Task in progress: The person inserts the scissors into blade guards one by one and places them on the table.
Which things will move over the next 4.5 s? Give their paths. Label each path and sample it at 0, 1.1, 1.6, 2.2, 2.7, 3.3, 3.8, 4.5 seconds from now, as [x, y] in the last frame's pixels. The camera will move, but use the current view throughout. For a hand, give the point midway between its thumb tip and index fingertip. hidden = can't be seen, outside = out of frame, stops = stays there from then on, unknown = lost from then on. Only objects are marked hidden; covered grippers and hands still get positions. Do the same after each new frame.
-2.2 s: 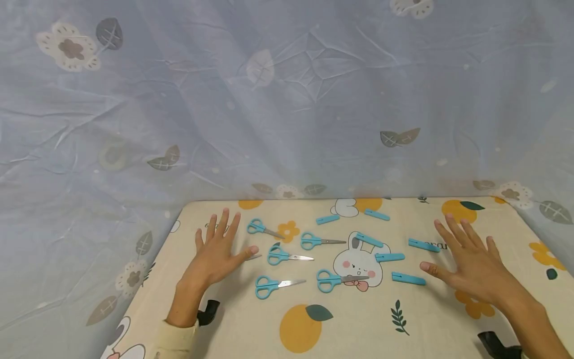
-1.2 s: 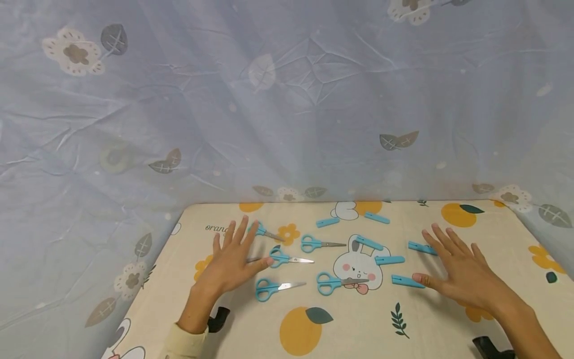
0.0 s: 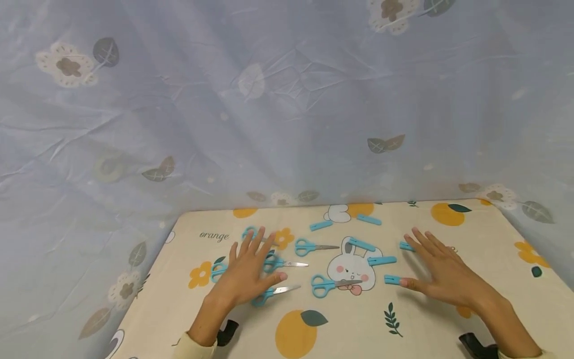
left hand: [279, 251] [313, 251] [315, 256] [320, 265] [324, 269] [326, 278] [326, 285] [325, 288]
right hand: [400, 258] [395, 259] [392, 262] [387, 272] [386, 275] [389, 280] stops

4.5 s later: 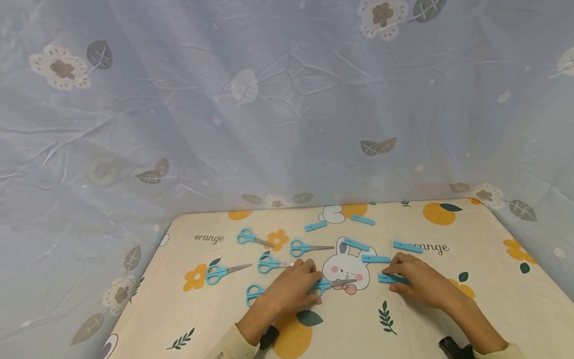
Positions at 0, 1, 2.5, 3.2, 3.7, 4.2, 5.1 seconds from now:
blue-handled scissors: [328, 285] [327, 286] [325, 280] [326, 280] [327, 278] [328, 276] [328, 272]
blue blade guard: [394, 279] [394, 280] [389, 276] [387, 280] [386, 280] [384, 278] [380, 275]
left hand: [321, 288] [318, 288] [317, 281] [322, 280] [323, 276] [323, 271] [322, 265]

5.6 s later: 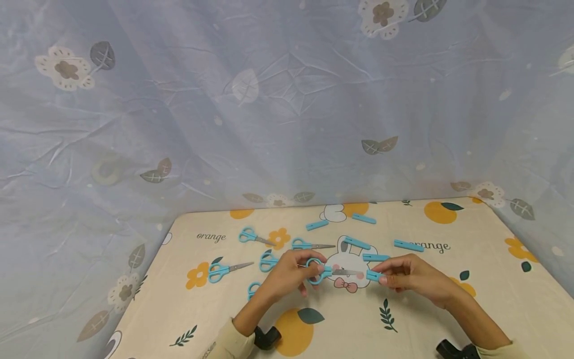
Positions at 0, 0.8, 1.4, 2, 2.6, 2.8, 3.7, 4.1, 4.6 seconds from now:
blue blade guard: [378, 277] [376, 279] [367, 279] [363, 275] [360, 275] [358, 274] [357, 276] stops
right hand: [375, 274] [373, 276] [365, 276] [360, 272] [358, 272] [357, 271] [355, 273] stops

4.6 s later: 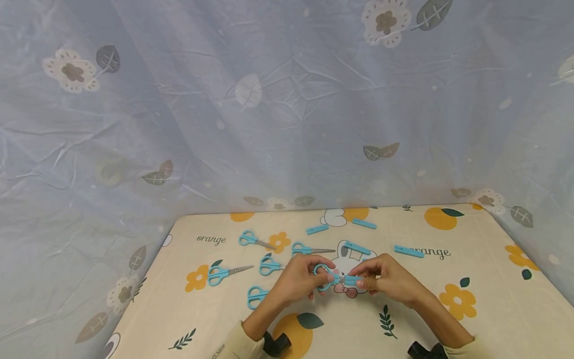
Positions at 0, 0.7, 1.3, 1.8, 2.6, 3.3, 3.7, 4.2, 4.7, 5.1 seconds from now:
blue-handled scissors: [338, 279] [339, 280] [340, 281] [341, 283] [341, 284] [341, 292] [341, 296] stops
blue blade guard: [353, 281] [353, 283] [352, 284] [354, 284] [356, 284] [357, 293] [358, 297] [359, 299] stops
left hand: [334, 272] [336, 274] [338, 275] [337, 276] [334, 277] [329, 288] [329, 291] stops
right hand: [351, 277] [350, 279] [350, 280] [351, 281] [357, 283] [359, 290] [360, 294] [361, 297] stops

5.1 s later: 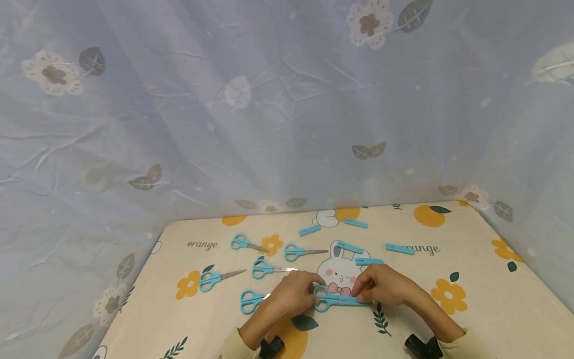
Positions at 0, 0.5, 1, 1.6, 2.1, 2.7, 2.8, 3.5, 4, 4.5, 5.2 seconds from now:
left hand: [320, 293] [315, 286] [292, 263] [282, 256] [276, 256] [276, 258] [277, 257] [270, 267] [269, 271] [268, 272] [266, 266]
right hand: [354, 299] [357, 296] [364, 276] [369, 264] [369, 260] [369, 259] [369, 259] [369, 261] [368, 264] [369, 267] [373, 262]

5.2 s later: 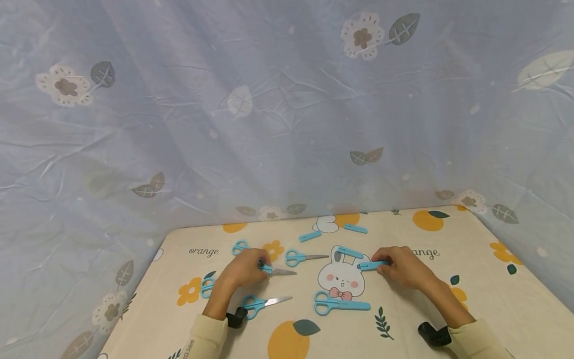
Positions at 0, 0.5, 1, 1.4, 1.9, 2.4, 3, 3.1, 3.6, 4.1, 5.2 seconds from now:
blue-handled scissors: [271, 270] [273, 269] [273, 267] [275, 265] [278, 266] [282, 261] [285, 258] [286, 259] [292, 260] [299, 263] [305, 262]
blue blade guard: [373, 265] [374, 266] [374, 267] [373, 267] [373, 268] [372, 267] [368, 264] [367, 264] [364, 265] [362, 266] [354, 262]
left hand: [267, 271] [269, 270] [272, 269] [273, 267] [275, 261] [276, 256] [280, 256] [280, 256] [285, 256] [292, 259] [299, 260]
right hand: [373, 265] [374, 267] [374, 268] [372, 267] [372, 268] [373, 267] [368, 263] [368, 263] [365, 263] [364, 264] [356, 262]

